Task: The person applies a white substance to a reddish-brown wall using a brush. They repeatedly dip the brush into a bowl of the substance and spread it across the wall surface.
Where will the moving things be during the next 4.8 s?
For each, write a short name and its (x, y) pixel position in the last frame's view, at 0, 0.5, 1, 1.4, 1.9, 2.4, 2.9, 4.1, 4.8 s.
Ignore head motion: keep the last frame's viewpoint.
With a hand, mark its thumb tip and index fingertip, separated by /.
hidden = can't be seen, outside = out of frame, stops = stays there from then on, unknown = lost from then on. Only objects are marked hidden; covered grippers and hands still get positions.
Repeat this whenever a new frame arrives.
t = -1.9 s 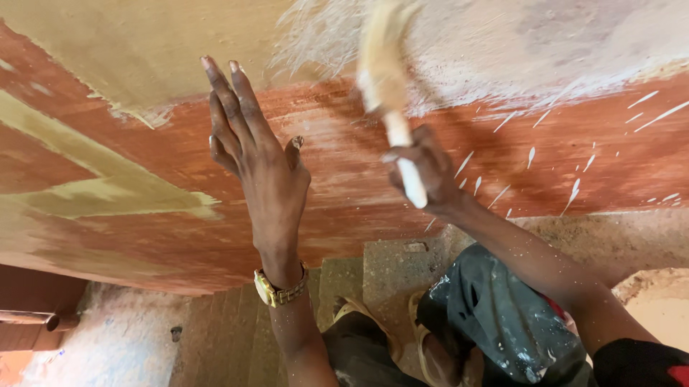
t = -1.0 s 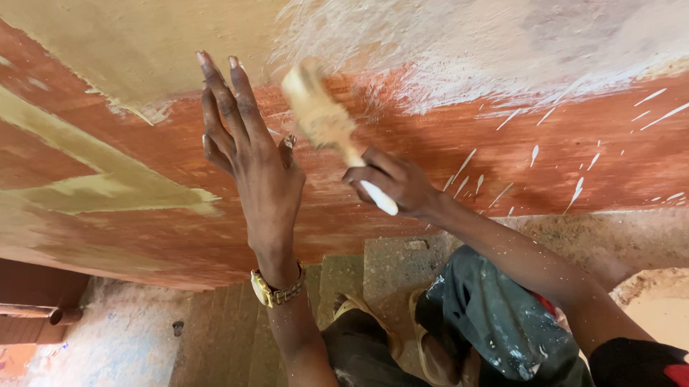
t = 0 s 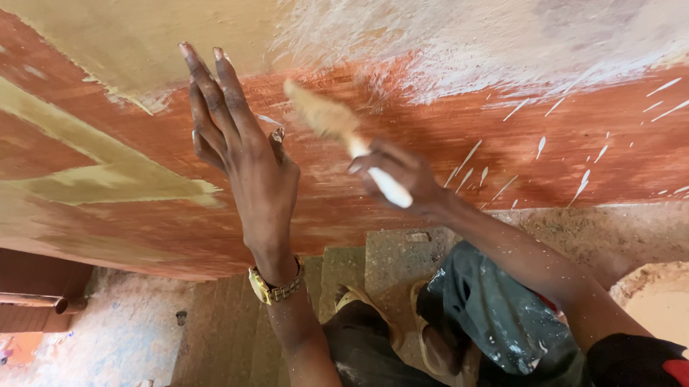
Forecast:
white-handled paintbrush: (348, 137) (406, 107) (517, 77) (377, 127) (411, 88) (477, 74) (351, 121) (312, 108) (318, 68)
left hand: (260, 133)/(222, 70) (298, 119)/(247, 57) (306, 127)/(266, 50) (297, 131)/(265, 49) (315, 142)/(271, 59) (316, 146)/(259, 64) (299, 144)/(230, 64) (246, 130)/(180, 64) (246, 146)/(190, 71)
right hand: (363, 175)/(361, 163) (411, 159)/(410, 152) (483, 142)/(485, 128) (400, 167)/(397, 160) (410, 143)/(409, 134) (457, 136)/(459, 127) (372, 167)/(368, 158) (337, 154)/(333, 147) (323, 133)/(327, 120)

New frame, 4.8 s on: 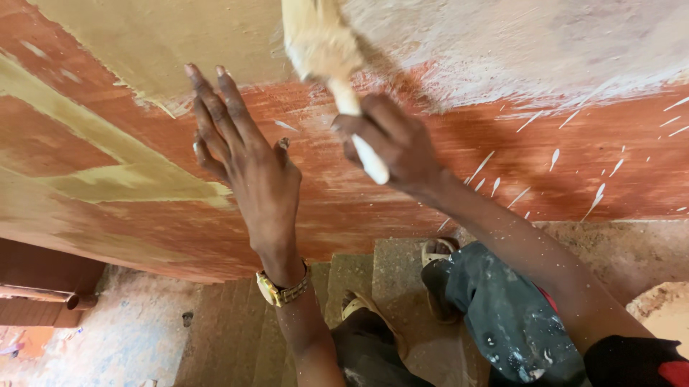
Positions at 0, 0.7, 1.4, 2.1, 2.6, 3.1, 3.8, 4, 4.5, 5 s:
white-handled paintbrush: (337, 77) (354, 66) (372, 72) (370, 77) (337, 124) (350, 108) (336, 107) (325, 141) (360, 83) (362, 82)
left hand: (264, 150)/(217, 78) (301, 138)/(227, 73) (262, 144)/(226, 76) (277, 131)/(230, 73) (293, 134)/(234, 70) (270, 136)/(227, 76) (254, 154)/(224, 74) (251, 160)/(223, 75) (250, 167)/(226, 76) (282, 136)/(234, 74)
right hand: (339, 140)/(343, 127) (364, 132)/(365, 116) (371, 136)/(370, 129) (373, 137)/(377, 127) (354, 165)/(352, 157) (358, 163)/(361, 149) (347, 159)/(349, 147) (337, 179)/(336, 168) (359, 144)/(362, 133) (369, 134)/(369, 126)

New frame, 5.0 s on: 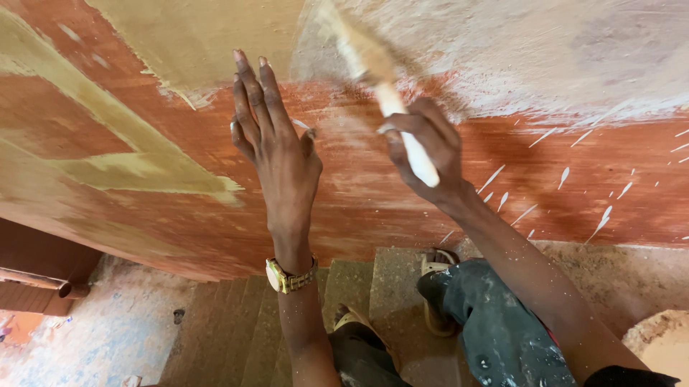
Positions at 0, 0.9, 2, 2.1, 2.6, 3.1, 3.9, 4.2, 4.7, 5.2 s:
white-handled paintbrush: (383, 86) (402, 83) (410, 86) (414, 83) (410, 96) (376, 113) (417, 96) (365, 129) (403, 103) (435, 95)
left hand: (299, 135)/(261, 70) (306, 133)/(257, 74) (285, 140)/(270, 73) (292, 136)/(272, 73) (291, 134)/(273, 70) (295, 130)/(258, 69) (287, 136)/(259, 75) (296, 144)/(270, 71) (303, 150)/(286, 71) (318, 148)/(292, 80)
right hand: (386, 137)/(386, 129) (398, 142)/(398, 131) (402, 151)/(405, 142) (406, 143)/(409, 135) (402, 153)/(403, 145) (385, 164)/(384, 156) (407, 155)/(411, 144) (375, 174)/(376, 162) (403, 152)/(403, 148) (423, 144)/(425, 141)

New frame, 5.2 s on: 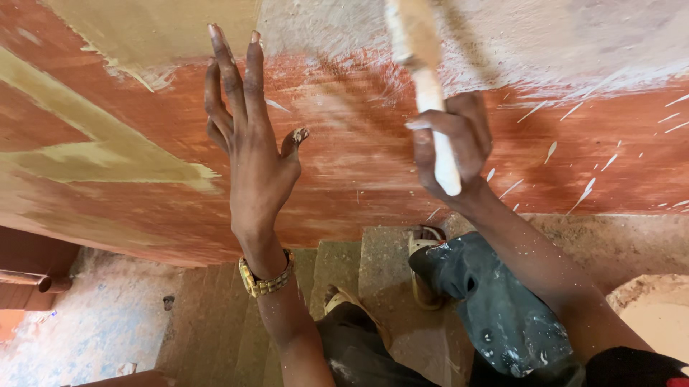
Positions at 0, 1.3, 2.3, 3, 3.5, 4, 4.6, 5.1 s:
white-handled paintbrush: (422, 69) (355, 105) (391, 87) (342, 104) (361, 81) (371, 77) (409, 76) (395, 97)
left hand: (295, 131)/(258, 55) (310, 127)/(247, 52) (261, 128)/(248, 54) (258, 130)/(214, 54) (267, 123)/(215, 56) (259, 124)/(211, 60) (292, 126)/(236, 61) (283, 127)/(248, 61)
right hand: (410, 125)/(411, 120) (374, 150)/(374, 142) (388, 143)/(392, 133) (350, 162)/(348, 146) (367, 146)/(366, 131) (367, 137)/(370, 125) (409, 133)/(413, 125) (408, 140)/(409, 134)

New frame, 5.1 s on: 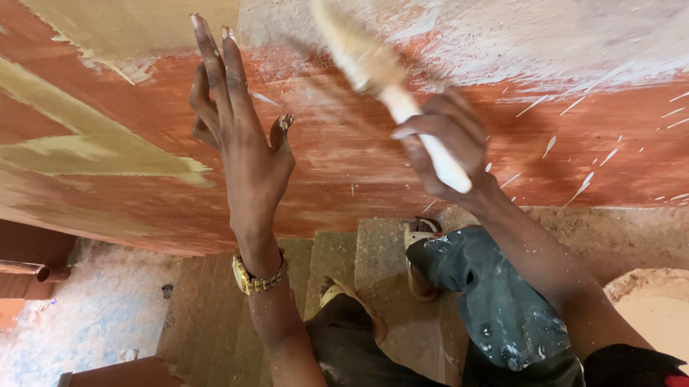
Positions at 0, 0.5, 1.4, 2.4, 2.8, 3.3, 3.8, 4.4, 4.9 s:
white-handled paintbrush: (390, 92) (351, 126) (422, 78) (339, 133) (411, 74) (390, 87) (355, 129) (373, 102) (351, 130)
left hand: (273, 123)/(231, 55) (280, 117)/(242, 47) (287, 115)/(242, 48) (269, 128)/(248, 49) (277, 123)/(247, 55) (271, 126)/(255, 51) (268, 126)/(254, 42) (263, 139)/(264, 46) (259, 138)/(263, 41)
right hand: (402, 138)/(404, 132) (369, 166)/(367, 158) (425, 134)/(424, 126) (353, 172)/(352, 160) (405, 137)/(407, 128) (392, 151)/(396, 139) (373, 174)/(370, 162) (386, 154)/(386, 144) (370, 173)/(366, 160)

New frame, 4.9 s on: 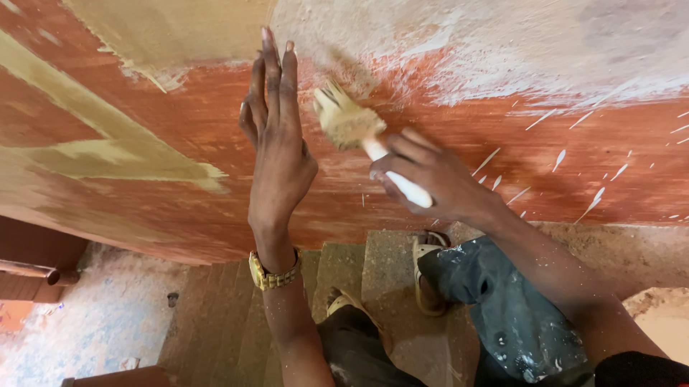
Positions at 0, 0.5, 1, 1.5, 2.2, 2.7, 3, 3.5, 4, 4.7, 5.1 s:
white-handled paintbrush: (366, 139) (363, 143) (398, 108) (402, 108) (434, 103) (436, 102) (365, 152) (402, 115) (439, 97) (450, 97) (410, 114)
left hand: (279, 144)/(289, 55) (278, 143)/(291, 58) (275, 140)/(286, 65) (282, 135)/(281, 60) (310, 129)/(289, 61) (303, 122)/(285, 65) (299, 126)/(285, 58) (301, 127)/(283, 60) (304, 126)/(282, 65) (323, 128)/(294, 68) (322, 135)/(290, 69)
right hand: (383, 180)/(379, 168) (378, 193)/(365, 173) (395, 163)/(395, 155) (406, 158)/(409, 149) (423, 162)/(428, 153) (423, 163)/(428, 154) (379, 195)/(373, 181) (404, 169)/(405, 162) (434, 148)/(436, 143) (447, 151)/(451, 146) (423, 167)/(424, 157)

